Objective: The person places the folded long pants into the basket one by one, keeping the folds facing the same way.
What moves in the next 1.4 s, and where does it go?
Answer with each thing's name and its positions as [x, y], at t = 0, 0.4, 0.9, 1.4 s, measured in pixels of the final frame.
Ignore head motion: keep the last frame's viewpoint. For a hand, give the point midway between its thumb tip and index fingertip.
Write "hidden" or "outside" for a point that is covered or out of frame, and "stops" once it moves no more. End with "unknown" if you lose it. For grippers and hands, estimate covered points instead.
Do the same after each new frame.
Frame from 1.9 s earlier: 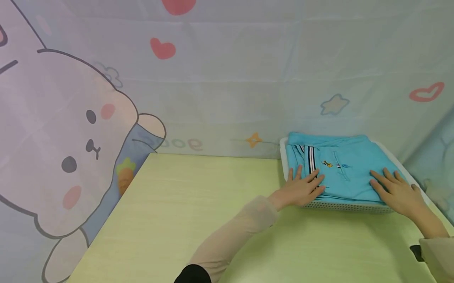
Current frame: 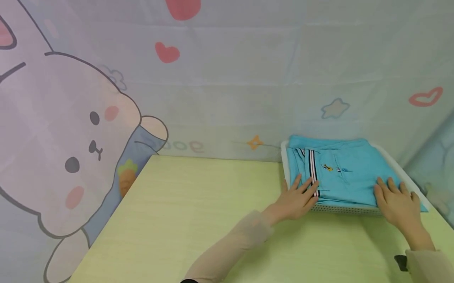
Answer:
left hand: [312, 186] [309, 188] [300, 192] [284, 194]
right hand: [365, 179] [368, 183] [359, 188] [335, 192]

